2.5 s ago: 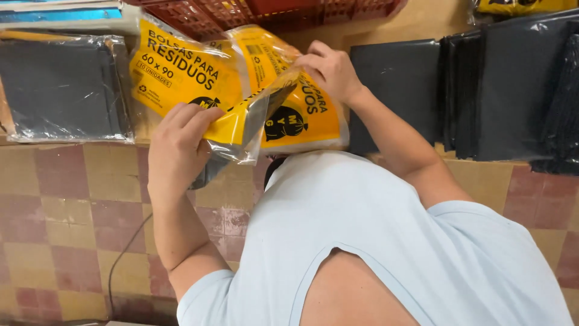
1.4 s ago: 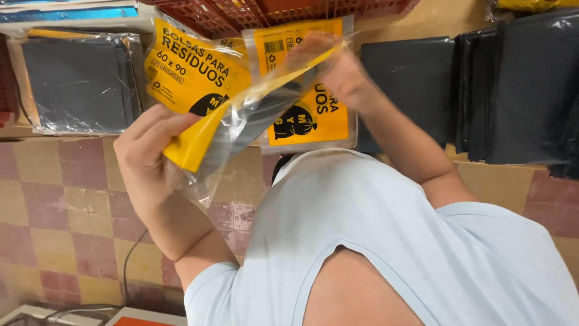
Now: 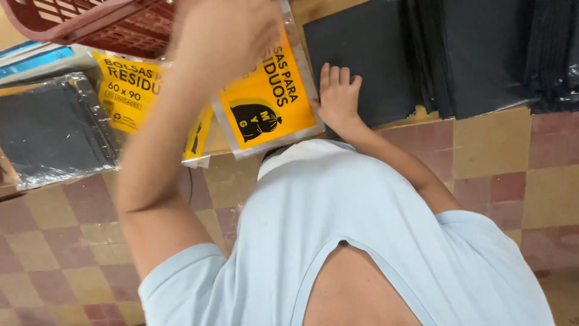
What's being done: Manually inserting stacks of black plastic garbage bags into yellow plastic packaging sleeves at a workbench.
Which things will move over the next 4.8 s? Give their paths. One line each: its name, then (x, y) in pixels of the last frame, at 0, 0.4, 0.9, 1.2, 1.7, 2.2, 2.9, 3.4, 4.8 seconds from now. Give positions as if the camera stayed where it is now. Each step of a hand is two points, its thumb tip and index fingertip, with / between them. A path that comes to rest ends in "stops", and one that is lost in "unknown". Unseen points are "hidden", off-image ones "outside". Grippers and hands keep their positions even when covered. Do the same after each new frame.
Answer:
folded stack of black garbage bags: (362, 63) (353, 65) (317, 119) (303, 119) (308, 117) (299, 93) (263, 109) (250, 119) (205, 136)
yellow printed packaging sleeve: (262, 91) (262, 91) (262, 91) (247, 76) (209, 104) (151, 129) (153, 140) (150, 139) (124, 140)
right hand: (314, 101)/(327, 66) (331, 98)/(329, 95) (338, 97)/(338, 92) (334, 99)/(340, 99) (338, 97)/(347, 98) (321, 75)/(318, 68) (285, 85)/(279, 80) (271, 92)/(265, 86) (219, 79)/(223, 82)

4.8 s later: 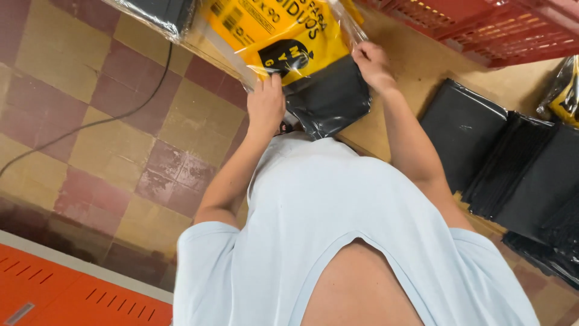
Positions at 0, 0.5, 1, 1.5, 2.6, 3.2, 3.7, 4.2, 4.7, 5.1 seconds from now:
folded stack of black garbage bags: (326, 93) (334, 111) (318, 99) (298, 84) (295, 74) (283, 81) (279, 83) (276, 85) (307, 96) (349, 111)
yellow printed packaging sleeve: (282, 36) (317, 55) (349, 31) (307, 60) (297, 61) (288, 65) (321, 74) (288, 60) outside (345, 84)
yellow printed packaging sleeve: hidden hidden (366, 90) (366, 90) (366, 90) (366, 90) (366, 90) (366, 90) (382, 68) (446, 73)
left hand: (276, 91)/(277, 81) (300, 122)/(304, 109) (328, 88)/(318, 45) (262, 78)/(289, 54) (272, 62)/(257, 53) (226, 54)/(244, 49) (277, 78)/(288, 77) (234, 28)/(241, 32) outside (294, 46)/(269, 50)
right hand: (356, 52)/(354, 57) (386, 92)/(384, 102) (394, 42)/(380, 67) (346, 65)/(345, 41) (356, 50)/(357, 49) (357, 55)/(357, 53) (367, 47)/(373, 51) (361, 51)/(355, 50) (398, 48)/(402, 28) (410, 55)/(418, 32)

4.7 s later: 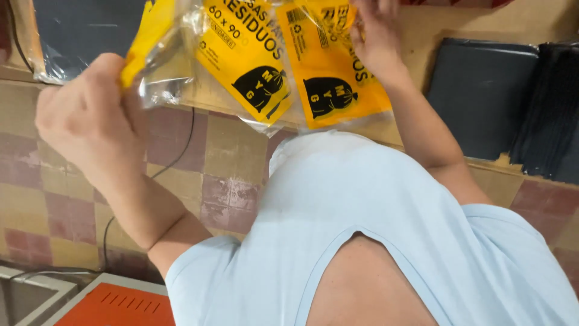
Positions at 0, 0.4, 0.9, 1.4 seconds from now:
folded stack of black garbage bags: (243, 127) (254, 139) (242, 90) (350, 35)
yellow printed packaging sleeve: (158, 41) (256, 112) (240, 73) (362, 10)
yellow printed packaging sleeve: (330, 63) (350, 64) stops
left hand: (118, 81)/(116, 69) (155, 118)/(161, 117) (121, 78)/(92, 73) outside
right hand: (352, 32)/(347, 12) (340, 46)/(337, 23) (379, 52)/(373, 51) (546, 30)/(518, 50)

